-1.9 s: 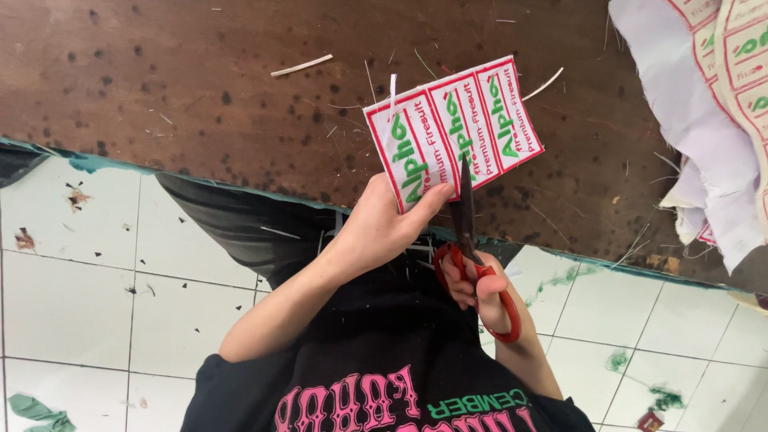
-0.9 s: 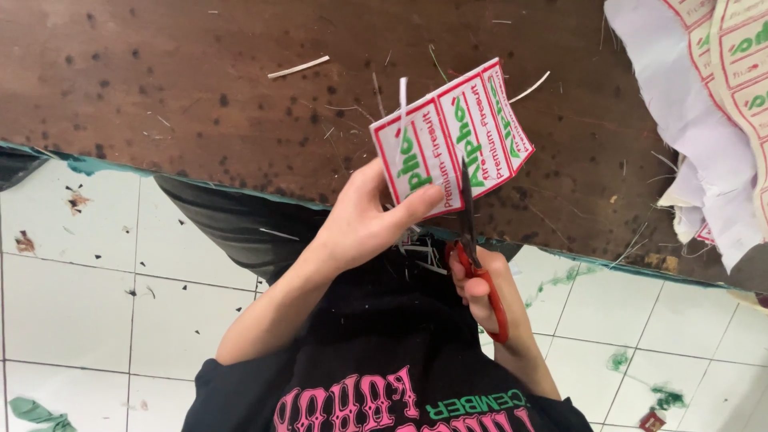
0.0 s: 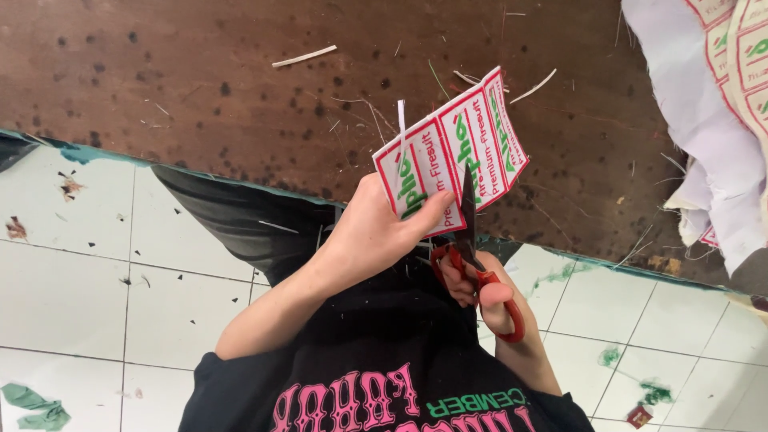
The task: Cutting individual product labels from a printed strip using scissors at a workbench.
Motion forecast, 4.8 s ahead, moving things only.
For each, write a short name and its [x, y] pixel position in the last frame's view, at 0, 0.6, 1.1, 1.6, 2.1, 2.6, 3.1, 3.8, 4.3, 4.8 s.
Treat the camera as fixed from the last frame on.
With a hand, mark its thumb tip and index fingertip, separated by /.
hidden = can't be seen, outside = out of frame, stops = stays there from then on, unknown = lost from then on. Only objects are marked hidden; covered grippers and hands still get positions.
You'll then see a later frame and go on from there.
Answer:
red-handled scissors: [468, 250] [465, 251] [466, 249] [464, 248] [466, 251] [468, 253] [459, 247] [464, 242] [464, 236] [469, 233]
single Alpha label: [419, 180] [415, 183] [421, 190] [419, 194] [426, 205] [429, 213] [420, 211] [426, 211] stops
strip of Alpha labels: [482, 142] [479, 145] [484, 153] [484, 151] [497, 166] [506, 172] [495, 160] [511, 163] [516, 158] [527, 172]
left hand: [451, 189]/[459, 182] [448, 193]/[455, 183] [449, 203]/[458, 191] [431, 180]/[439, 170] [437, 188]/[436, 189] [441, 195]/[438, 197] [433, 176]/[432, 180] [443, 167]/[432, 178] [443, 169]/[433, 179] [447, 174]/[437, 180]
right hand: [516, 298]/[448, 283] [499, 295]/[451, 289] [503, 291]/[449, 284] [485, 294]/[447, 285] [488, 289]/[445, 283] [490, 292]/[446, 281] [474, 291]/[440, 278] [489, 285]/[444, 277] [492, 276]/[449, 276] [504, 262]/[454, 272]

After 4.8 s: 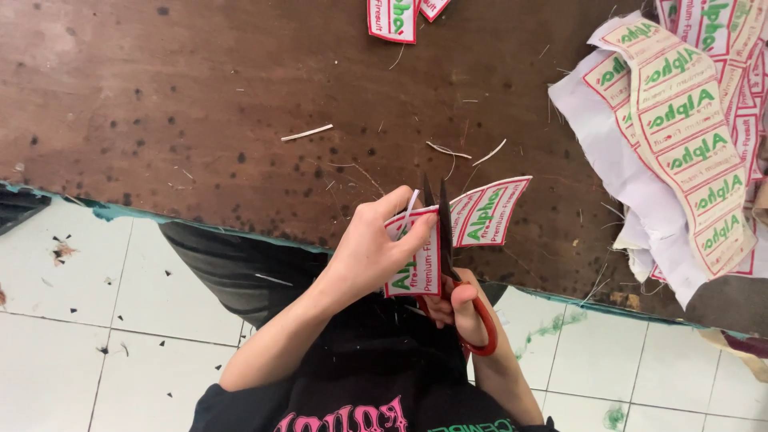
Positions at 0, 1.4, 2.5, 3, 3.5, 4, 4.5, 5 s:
red-handled scissors: [448, 271] [449, 267] [466, 257] [517, 249] [488, 259] [484, 255] [454, 293] [457, 292]
single Alpha label: [414, 253] [413, 261] [419, 326] [447, 249] [423, 258] [413, 235] [387, 202] [388, 206]
strip of Alpha labels: [485, 214] [469, 197] [470, 211] stops
left hand: [425, 220]/[418, 225] [428, 231]/[421, 233] [397, 328]/[423, 355] [430, 264]/[445, 267] [417, 243]/[413, 257] [439, 263]/[430, 270] [414, 234]/[414, 239] [415, 238]/[417, 237]
right hand: [478, 293]/[438, 309] [484, 284]/[441, 306] [481, 286]/[421, 296] [466, 252]/[459, 270] [446, 266]/[437, 286] [440, 263]/[435, 284] [482, 330]/[429, 324] [466, 334]/[447, 313]

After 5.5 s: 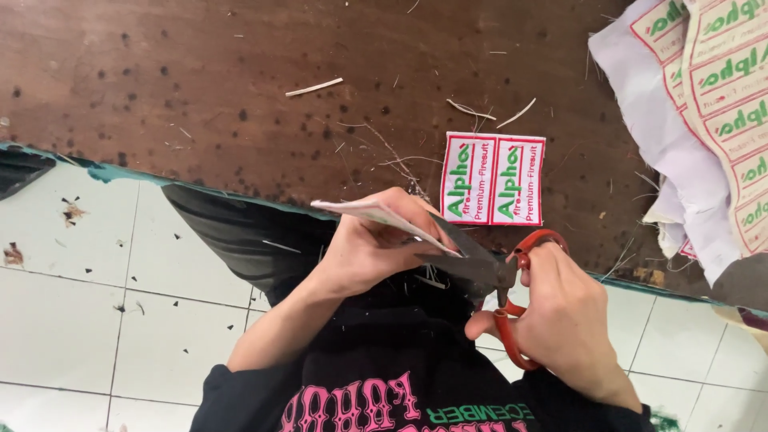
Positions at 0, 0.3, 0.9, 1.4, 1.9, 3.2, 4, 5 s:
red-handled scissors: [499, 274] [497, 271] [508, 251] [510, 225] [479, 252] [465, 263] [456, 256] [454, 253]
single Alpha label: [384, 220] [380, 215] [438, 245] [405, 203] [373, 206] [376, 216] [379, 211] [392, 225]
left hand: [440, 251]/[430, 239] [441, 245]/[428, 235] [411, 218]/[417, 191] [431, 231]/[429, 261] [431, 214]/[430, 240] [448, 219]/[453, 193] [461, 201]/[449, 190] [455, 218]/[446, 224]
right hand: [455, 319]/[530, 283] [457, 315]/[528, 280] [471, 264]/[465, 242] [453, 238]/[451, 254] [490, 313]/[447, 283] [490, 314]/[459, 298] [470, 310]/[446, 292] [477, 301]/[436, 284]

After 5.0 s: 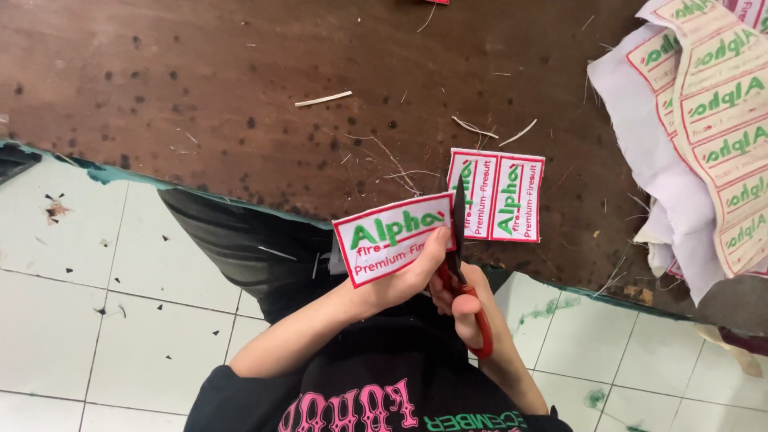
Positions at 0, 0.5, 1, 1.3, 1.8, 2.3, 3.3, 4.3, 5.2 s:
red-handled scissors: [455, 266] [454, 266] [460, 261] [480, 271] [498, 274] [495, 271] [486, 272] [486, 272] [483, 265]
single Alpha label: [395, 238] [394, 239] [389, 236] [375, 210] [397, 194] [388, 195] [391, 201] [390, 203] [387, 194]
left hand: [457, 233]/[448, 238] [455, 243]/[443, 242] [443, 235]/[443, 229] [418, 217]/[436, 224] [440, 234]/[439, 251] [445, 228]/[471, 216] [439, 235]/[465, 222] [442, 233]/[464, 223] [433, 231]/[439, 202]
right hand: [478, 315]/[435, 297] [473, 314]/[436, 301] [486, 303]/[440, 298] [481, 332]/[466, 291] [460, 335]/[524, 279] [460, 318]/[531, 253] [455, 327]/[489, 251] [454, 323]/[488, 259] [445, 316]/[484, 253]

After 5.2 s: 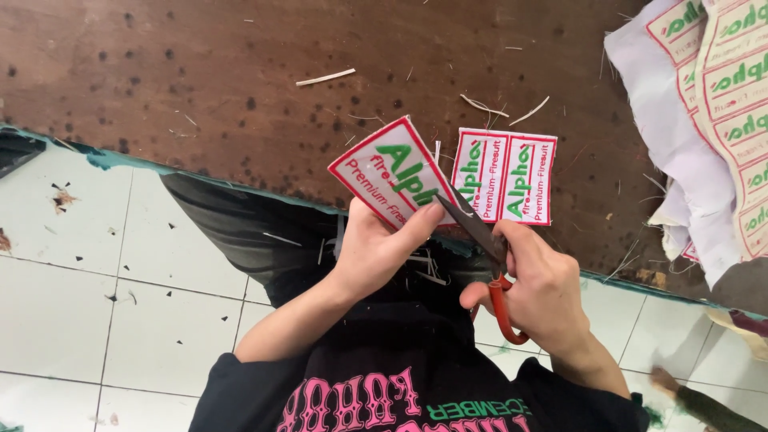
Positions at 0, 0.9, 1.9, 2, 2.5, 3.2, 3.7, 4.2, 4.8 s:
red-handled scissors: [492, 248] [488, 243] [489, 239] [490, 241] [485, 240] [482, 241] [480, 241] [480, 237] [473, 233]
single Alpha label: [394, 175] [398, 183] [404, 190] [405, 192] [403, 198] [411, 202] [413, 205] [417, 209] [415, 216]
left hand: [442, 213]/[447, 183] [446, 220]/[445, 190] [437, 200]/[437, 181] [440, 202]/[441, 183] [438, 206]/[440, 185] [420, 193]/[420, 182] [423, 192]/[421, 187] [427, 196]/[424, 190] [423, 196]/[416, 198]
right hand: [453, 301]/[494, 236] [446, 293]/[494, 226] [449, 292]/[494, 227] [447, 294]/[491, 226] [444, 297]/[485, 223] [444, 291]/[485, 222] [440, 289]/[482, 222] [441, 287]/[484, 223] [429, 283]/[477, 215]

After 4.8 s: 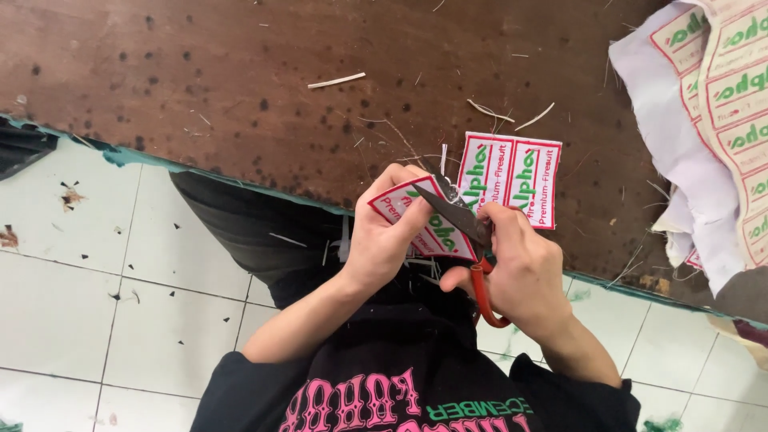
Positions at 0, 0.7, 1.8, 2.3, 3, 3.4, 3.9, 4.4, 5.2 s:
red-handled scissors: [479, 235] [473, 237] [530, 286] [529, 285] [514, 282] [494, 262] [489, 259] [483, 255] [480, 252]
single Alpha label: [422, 216] [425, 223] [425, 141] hidden hidden hidden hidden hidden hidden
strip of Alpha labels: [510, 181] [510, 181] [510, 181] [510, 181] [514, 160] [478, 166] [466, 150] stops
left hand: [431, 197]/[424, 199] [436, 198]/[423, 205] [433, 109]/[438, 102] [490, 159]/[474, 101] [483, 137]/[459, 138] [485, 192]/[479, 167] [462, 194]/[472, 166] [459, 191]/[469, 164] [455, 191]/[463, 164]
right hand: [434, 284]/[483, 217] [434, 289]/[476, 218] [564, 322]/[490, 291] [565, 315]/[489, 300] [552, 321]/[469, 277] [512, 307]/[458, 265] [524, 316]/[450, 262] [512, 316]/[447, 258] [518, 310]/[444, 262]

